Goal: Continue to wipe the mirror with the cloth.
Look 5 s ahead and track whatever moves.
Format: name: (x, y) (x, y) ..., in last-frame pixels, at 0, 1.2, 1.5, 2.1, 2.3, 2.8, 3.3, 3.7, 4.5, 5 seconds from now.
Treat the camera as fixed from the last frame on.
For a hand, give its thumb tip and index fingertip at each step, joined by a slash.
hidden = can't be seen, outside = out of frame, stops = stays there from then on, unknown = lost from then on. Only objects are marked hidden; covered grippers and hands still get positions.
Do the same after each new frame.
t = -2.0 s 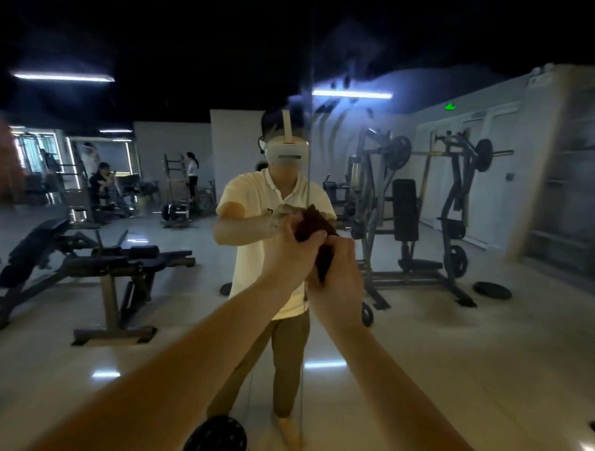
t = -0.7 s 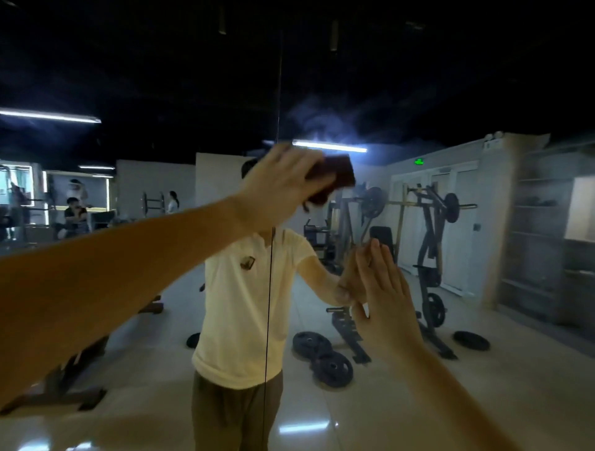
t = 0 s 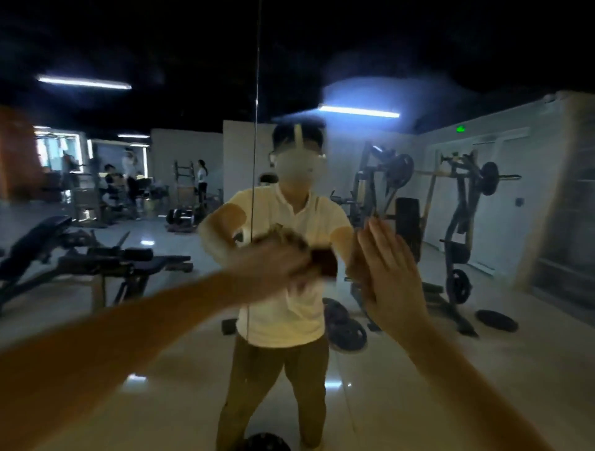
dark brown cloth: (314, 263) (332, 232) (349, 271) (391, 92) (432, 170) (437, 50) (338, 63) (502, 107) (458, 158) (299, 188)
left hand: (295, 272)/(299, 254) (310, 244)/(334, 219) (336, 302)/(359, 269) (389, 126)/(386, 76) (415, 193)/(433, 155) (433, 89)/(426, 39) (336, 81)/(319, 43) (497, 129)/(507, 81) (461, 180)/(458, 141) (321, 204)/(287, 180)
right hand: (360, 270)/(367, 229) (405, 273)/(409, 226) (408, 222)/(418, 184) (450, 175)/(459, 138) (472, 163)/(469, 131) (488, 140)/(493, 109) (496, 150)/(519, 116) (507, 161)/(516, 125) (449, 206)/(480, 161) (460, 240)/(470, 208)

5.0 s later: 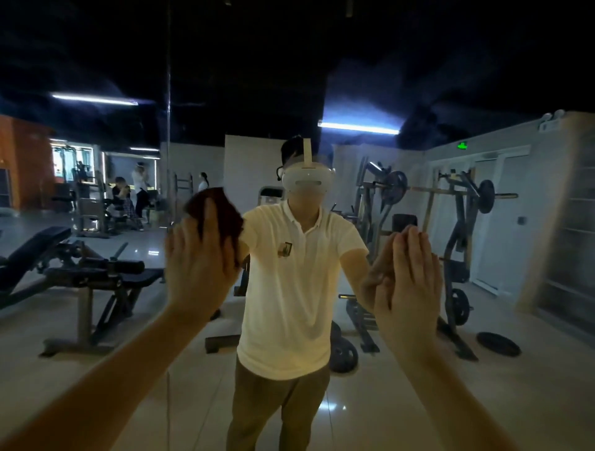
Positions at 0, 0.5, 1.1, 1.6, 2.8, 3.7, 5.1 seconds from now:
dark brown cloth: (214, 214) (320, 280) (356, 366) (260, 392) (380, 390) (405, 328) (448, 167)
left hand: (235, 232)/(205, 205) (318, 304)/(321, 268) (351, 408)/(368, 374) (243, 409)/(272, 398) (367, 427)/(392, 416) (394, 361)/(424, 335) (449, 197)/(447, 164)
right hand: (391, 272)/(403, 237) (388, 317)/(401, 274) (389, 363)/(383, 307) (400, 387)/(392, 328) (544, 385)/(505, 340) (544, 283)/(547, 242) (581, 218)/outside

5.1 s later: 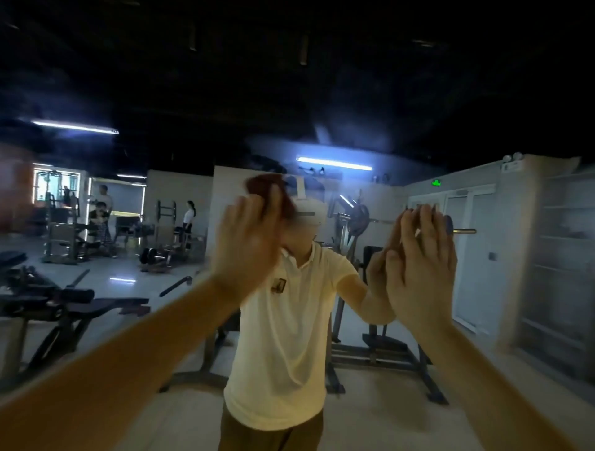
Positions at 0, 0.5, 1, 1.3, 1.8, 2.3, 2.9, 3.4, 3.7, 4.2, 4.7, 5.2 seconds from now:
dark brown cloth: (270, 195) (234, 176) (387, 195) (249, 135) (360, 194) (393, 250) (397, 267) (378, 112) (473, 244) (465, 152) (452, 341) (489, 326)
left hand: (277, 224)/(266, 192) (232, 204)/(219, 156) (375, 228)/(385, 183) (249, 157)/(232, 119) (343, 211)/(363, 179) (370, 272)/(405, 236) (378, 292)/(415, 259) (374, 137)/(372, 90) (464, 269)/(476, 234) (469, 175)/(457, 139) (417, 337)/(456, 327) (466, 352)/(504, 328)
right hand: (398, 248)/(415, 215) (405, 235)/(421, 195) (407, 231)/(416, 201) (416, 214)/(435, 179) (422, 224)/(429, 186) (432, 238)/(432, 195) (434, 258)/(433, 217) (521, 264)/(542, 229) (523, 274)/(527, 237) (523, 292)/(528, 247) (536, 293)/(528, 248) (528, 290)/(534, 246)

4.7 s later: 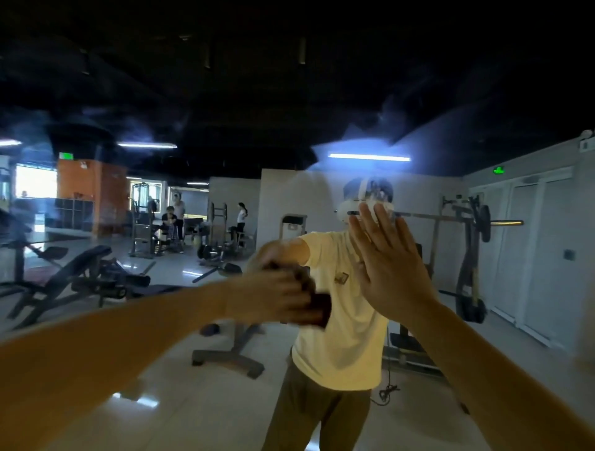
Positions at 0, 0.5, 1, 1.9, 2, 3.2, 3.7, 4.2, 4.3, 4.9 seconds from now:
dark brown cloth: (309, 305) (331, 291) (294, 231) (259, 311) (260, 376) (179, 159) (269, 170) (427, 207) (399, 202) (467, 191)
left hand: (278, 300)/(310, 292) (310, 313)/(339, 292) (279, 246)/(300, 221) (254, 332)/(264, 310) (248, 401)/(264, 376) (186, 170)/(176, 146) (270, 188)/(270, 169) (414, 235)/(424, 193) (388, 229)/(401, 193) (455, 224)/(464, 181)
right hand: (360, 258)/(357, 217) (358, 256)/(358, 214) (355, 271)/(356, 227) (318, 349)/(323, 309) (315, 359)/(319, 317) (248, 273)/(254, 241) (398, 224)/(415, 189) (447, 213)/(445, 188) (471, 207)/(475, 181) (476, 208)/(491, 177)

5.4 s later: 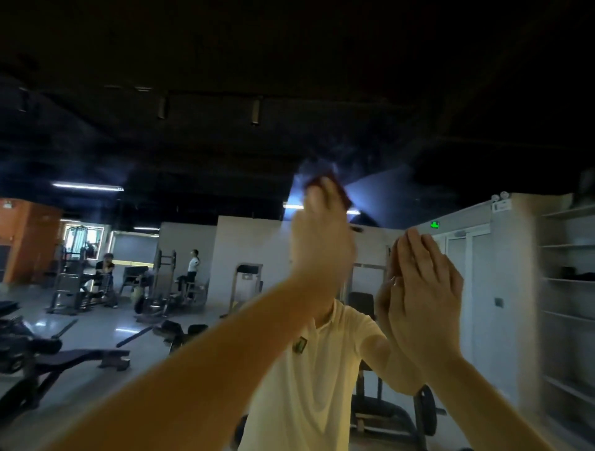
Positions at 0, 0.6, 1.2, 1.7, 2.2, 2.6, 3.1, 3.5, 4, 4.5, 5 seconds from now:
dark brown cloth: (327, 193) (274, 175) (181, 227) (305, 318) (284, 323) (291, 407) outside outside outside outside outside
left hand: (339, 221)/(325, 184) (286, 202)/(263, 162) (190, 246)/(165, 218) (296, 344)/(307, 302) (296, 356)/(277, 314) (286, 441)/(292, 390) outside outside outside outside outside
right hand: (395, 278)/(404, 241) (392, 278)/(406, 243) (384, 286)/(398, 247) (382, 334)/(391, 290) (381, 437)/(398, 385) outside/(400, 411) outside outside outside outside outside

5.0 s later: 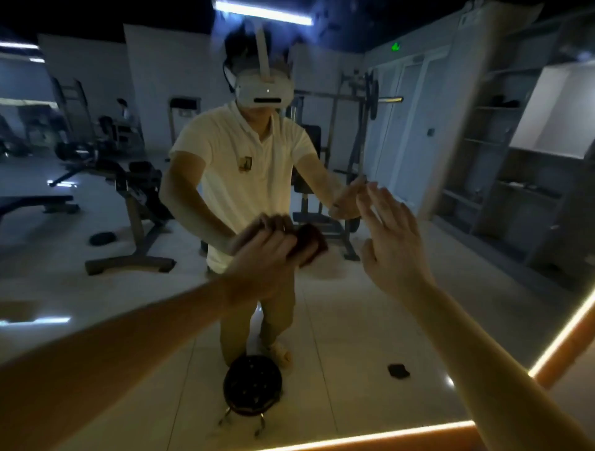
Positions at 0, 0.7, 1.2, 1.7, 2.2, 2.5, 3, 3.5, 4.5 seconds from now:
dark brown cloth: (302, 245) (328, 161) (339, 126) (386, 21) outside (402, 30) (420, 72) outside outside
left hand: (287, 260)/(311, 235) (297, 175)/(336, 147) (320, 145)/(349, 121) (367, 69)/(395, 3) outside (392, 58)/(400, 60) (399, 102)/(427, 66) outside outside
right hand: (370, 239)/(367, 191) (401, 166)/(398, 139) (430, 44)/outside (433, 20)/outside (441, 31)/outside (461, 32)/outside (461, 53)/(485, 3) (451, 51)/(476, 1) (464, 43)/(468, 12)

